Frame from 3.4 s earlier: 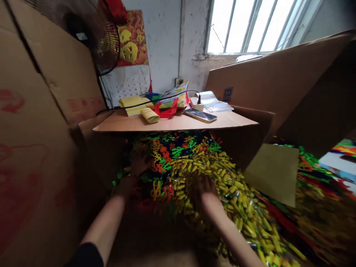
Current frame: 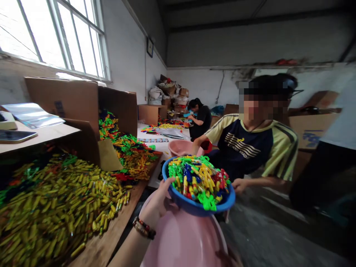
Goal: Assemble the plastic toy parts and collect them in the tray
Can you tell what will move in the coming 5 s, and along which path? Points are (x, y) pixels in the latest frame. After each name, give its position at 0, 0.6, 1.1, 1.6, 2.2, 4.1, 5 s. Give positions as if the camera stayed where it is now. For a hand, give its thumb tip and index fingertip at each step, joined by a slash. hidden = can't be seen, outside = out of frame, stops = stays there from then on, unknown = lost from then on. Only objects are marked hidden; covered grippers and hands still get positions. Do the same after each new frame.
blue basin of toys: hidden (203, 192) hidden hidden hidden (152, 150) (152, 150)
pink plastic basin: hidden (155, 197) (155, 197) (140, 212) (148, 218) stops

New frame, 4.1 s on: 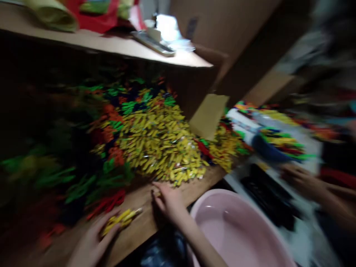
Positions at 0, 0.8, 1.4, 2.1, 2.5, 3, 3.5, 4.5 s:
red plastic toy figure: hidden (106, 200) (110, 198) (114, 208) (120, 222) stops
orange plastic toy figure: hidden hidden hidden hidden hidden (97, 201) (122, 206) (125, 213)
yellow toy tube: hidden hidden (133, 198) (134, 202) (141, 206) (141, 206) hidden hidden
yellow toy tube: hidden hidden (141, 217) (139, 227) (151, 221) (158, 208) (145, 210) (147, 210)
left hand: (123, 224)/(124, 215) (113, 200)/(107, 198) (118, 201)/(109, 193) (120, 205)/(121, 200) (112, 209)/(108, 198) (95, 207)/(100, 199) (124, 204)/(121, 200) (111, 191)/(118, 178)
right hand: (153, 196)/(149, 188) (152, 178)/(152, 181) (140, 194)/(141, 192) (140, 204)/(143, 200) (147, 199)/(147, 196) (163, 209)/(157, 203) (144, 221)/(142, 214) (150, 197)/(149, 187)

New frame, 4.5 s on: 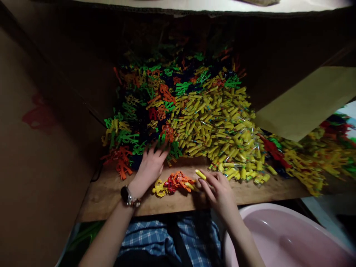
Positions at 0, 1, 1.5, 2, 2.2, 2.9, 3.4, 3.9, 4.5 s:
green plastic toy figure: hidden (172, 164) (177, 181) stops
yellow plastic toy figure: hidden hidden hidden (164, 154) (173, 160) (171, 172) hidden hidden (168, 196)
yellow toy tube: (201, 175) (186, 167) (184, 178) stops
yellow toy tube: hidden hidden (193, 173) (188, 167) (190, 166) (182, 181) (189, 206) stops
handful of yellow toy tubes: hidden hidden hidden hidden hidden hidden hidden (207, 154) (210, 172)
left hand: (164, 160)/(170, 151) (177, 169)/(176, 160) (167, 166)/(167, 158) (169, 152)/(163, 148) (177, 162)/(172, 153) (177, 176)/(175, 167) (180, 197)/(193, 184) (191, 218)/(206, 204) (210, 195)/(212, 189)
right hand: (199, 178)/(197, 169) (192, 174)/(186, 165) (195, 176)/(190, 172) (191, 172)/(190, 168) (193, 172)/(190, 168) (201, 170)/(198, 168) (196, 153)/(188, 151) (202, 147)/(201, 147) (201, 168)/(202, 164)

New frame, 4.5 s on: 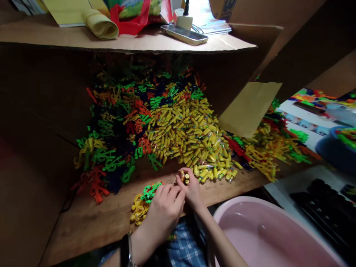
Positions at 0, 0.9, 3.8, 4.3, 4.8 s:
handful of yellow toy tubes: (185, 177) (182, 182) hidden hidden outside
left hand: (183, 200)/(186, 194) (150, 255)/(162, 245) (241, 243)/(220, 218) unknown

